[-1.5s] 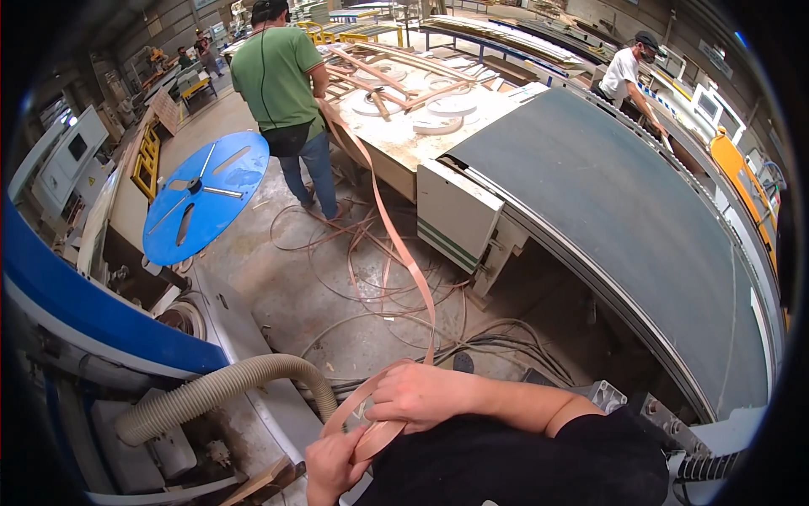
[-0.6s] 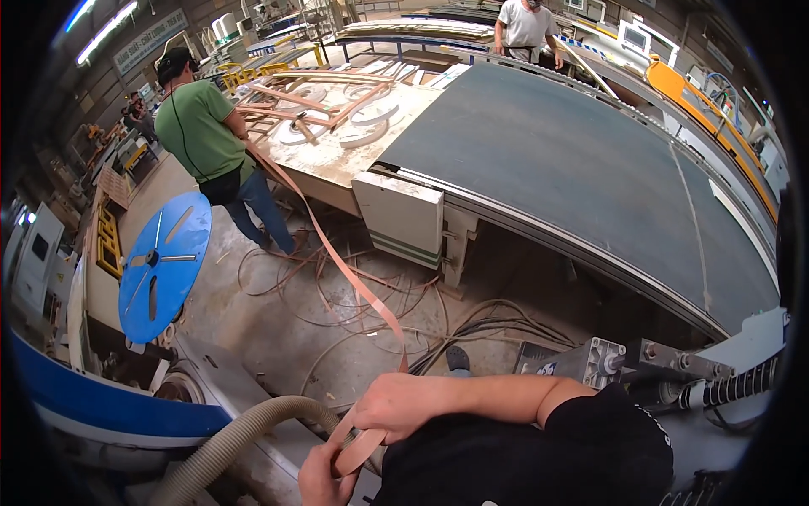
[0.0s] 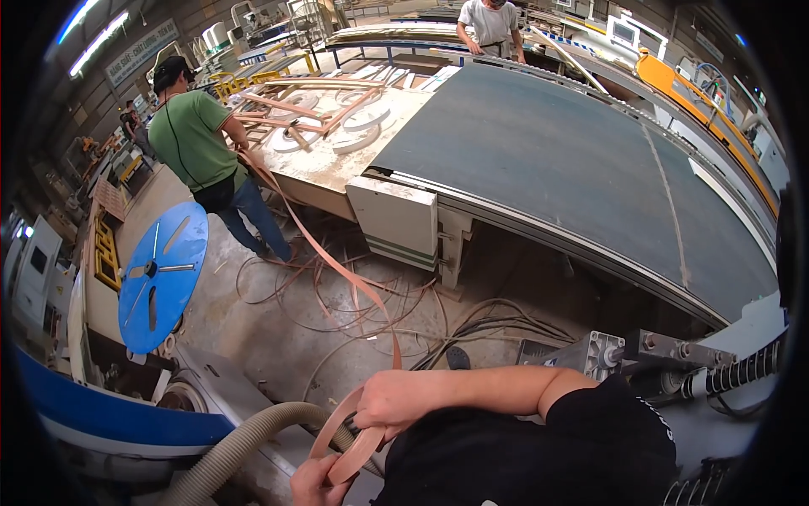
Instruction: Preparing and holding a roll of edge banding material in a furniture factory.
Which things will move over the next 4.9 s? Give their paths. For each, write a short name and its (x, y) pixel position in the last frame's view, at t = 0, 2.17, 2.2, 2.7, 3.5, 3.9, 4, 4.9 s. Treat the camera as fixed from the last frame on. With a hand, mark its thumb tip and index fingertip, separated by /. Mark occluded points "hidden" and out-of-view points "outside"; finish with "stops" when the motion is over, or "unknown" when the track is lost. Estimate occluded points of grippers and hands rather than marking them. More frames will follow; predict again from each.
left hand: (354, 474)/(337, 451) (359, 458)/(340, 440) (358, 460)/(340, 443) (372, 462)/(349, 438) (356, 471)/(341, 447) (351, 475)/(336, 454) (348, 478)/(332, 455) (346, 483)/(332, 457)
right hand: (383, 438)/(377, 419) (376, 434)/(349, 424) (377, 434)/(352, 422) (382, 432)/(378, 420) (396, 427)/(376, 420) (398, 427)/(374, 420) (398, 428)/(373, 420) (404, 424)/(378, 418)

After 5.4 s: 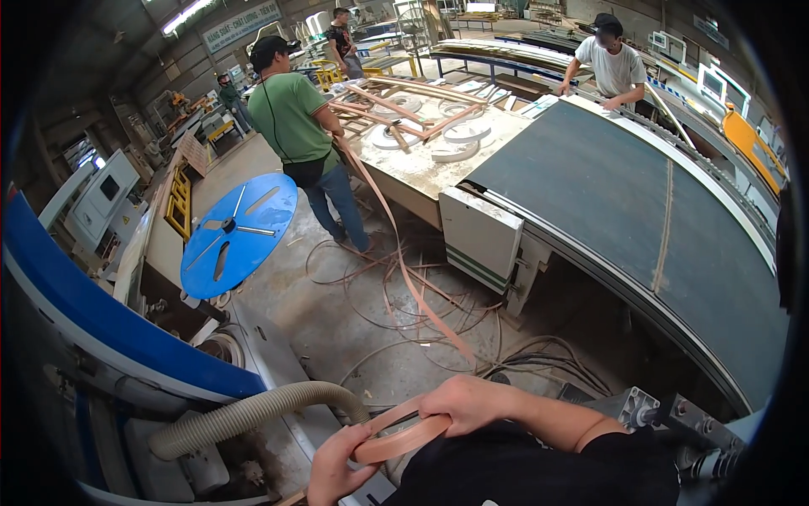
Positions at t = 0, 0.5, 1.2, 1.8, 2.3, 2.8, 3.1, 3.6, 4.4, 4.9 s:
left hand: (386, 458)/(375, 433) (390, 462)/(376, 445) (392, 460)/(381, 445) (403, 460)/(388, 450) (412, 455)/(401, 439) (401, 461)/(386, 443) (398, 461)/(386, 438) (385, 452)/(379, 430) (383, 453)/(366, 443) (393, 449)/(382, 436)

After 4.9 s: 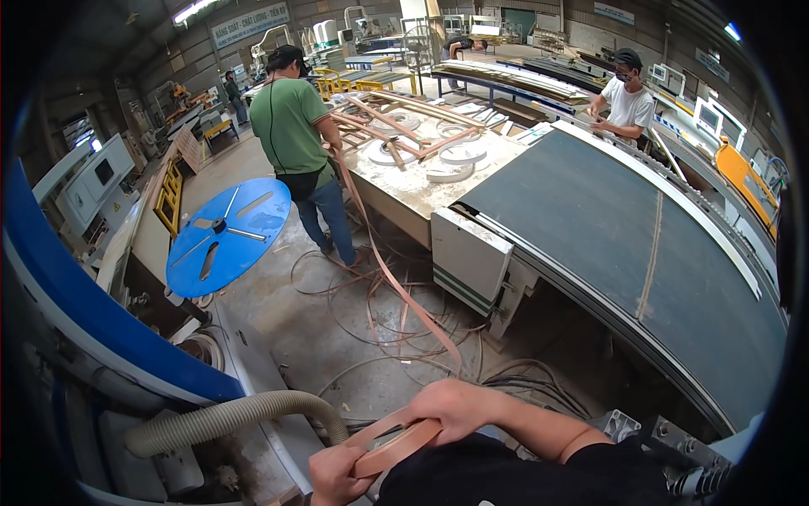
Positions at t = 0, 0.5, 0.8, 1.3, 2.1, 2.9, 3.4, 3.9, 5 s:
left hand: (379, 462)/(369, 449) (396, 459)/(383, 441) (390, 460)/(374, 439) (389, 469)/(371, 442) (397, 468)/(388, 446) (391, 458)/(382, 437) (393, 467)/(374, 439) (363, 473)/(347, 449) (398, 458)/(381, 430)
right hand: (423, 441)/(412, 427) (419, 441)/(413, 428) (423, 433)/(422, 420) (428, 437)/(423, 423) (427, 441)/(423, 430) (429, 440)/(429, 427) (430, 435)/(438, 423) (432, 432)/(433, 421) (419, 430)/(421, 421)

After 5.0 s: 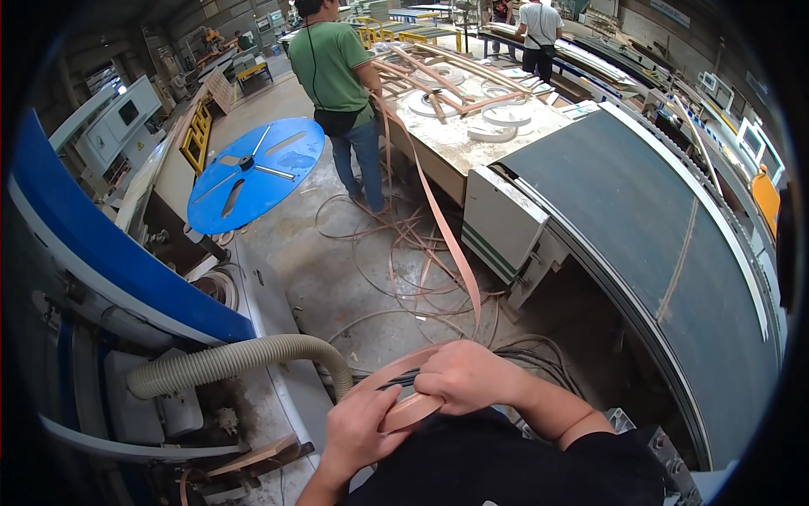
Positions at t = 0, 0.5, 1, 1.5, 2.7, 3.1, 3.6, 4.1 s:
coil of pinkish-brown edge banding: (399, 390) (378, 383) (374, 391) (395, 377) (420, 382) (420, 364) (437, 349) (444, 345)
left hand: (406, 423)/(394, 393) (377, 412)/(377, 399) (364, 427)/(360, 413) (415, 398)/(388, 373) (427, 433)/(410, 414) (430, 419)/(419, 395) (424, 408)/(412, 384) (458, 367)/(437, 345)
right hand: (434, 397)/(438, 388) (422, 389)/(407, 374) (423, 384)/(410, 371) (419, 371)/(413, 361) (455, 361)/(441, 349) (463, 352)/(454, 339) (470, 328)/(461, 319) (468, 343)/(457, 331)

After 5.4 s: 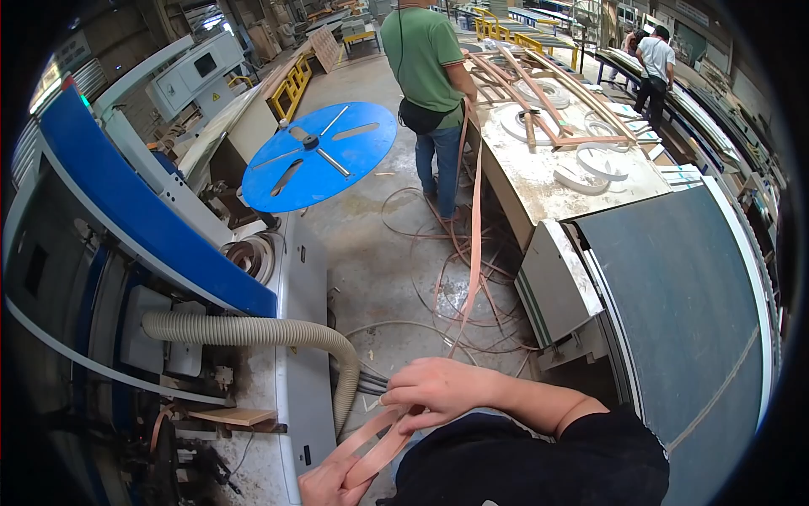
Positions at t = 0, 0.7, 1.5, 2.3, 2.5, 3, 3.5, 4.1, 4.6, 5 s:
coil of pinkish-brown edge banding: (373, 448) (383, 444) (390, 450) (376, 438) (384, 445) (375, 445) (389, 442) (390, 436) (404, 428) (397, 420)
left hand: (371, 474)/(357, 456) (388, 475)/(379, 453) (393, 478)/(381, 454) (379, 479)/(370, 465) (389, 469)/(375, 449) (376, 469)/(367, 457) (401, 453)/(382, 440) (384, 457)/(370, 438) (394, 451)/(387, 435) (373, 455)/(371, 437)
right hand: (406, 433)/(391, 404) (416, 444)/(412, 431) (418, 444)/(415, 432) (411, 445)/(411, 433) (411, 446)/(413, 433) (403, 437)/(384, 426) (401, 442)/(405, 429) (421, 429)/(419, 415) (420, 435)/(416, 419) (417, 439)/(414, 424)

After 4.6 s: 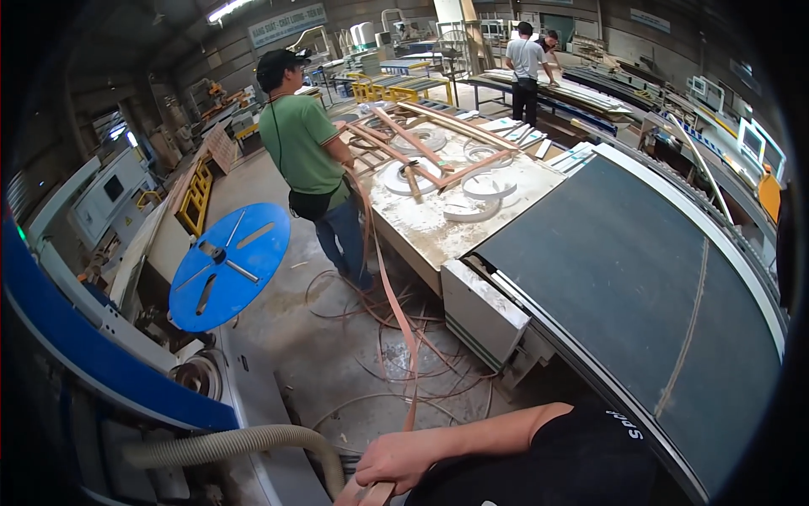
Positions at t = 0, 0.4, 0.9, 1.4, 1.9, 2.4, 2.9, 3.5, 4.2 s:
left hand: outside/(358, 500) outside outside outside/(362, 503) outside outside outside outside/(361, 496) outside/(359, 494)
right hand: (387, 492)/(376, 480) (388, 496)/(380, 485) (398, 505)/(383, 491) (389, 498)/(386, 486) (397, 495)/(388, 484) (399, 498)/(391, 489) (397, 498)/(388, 488) (395, 498)/(388, 487) (399, 492)/(396, 479)

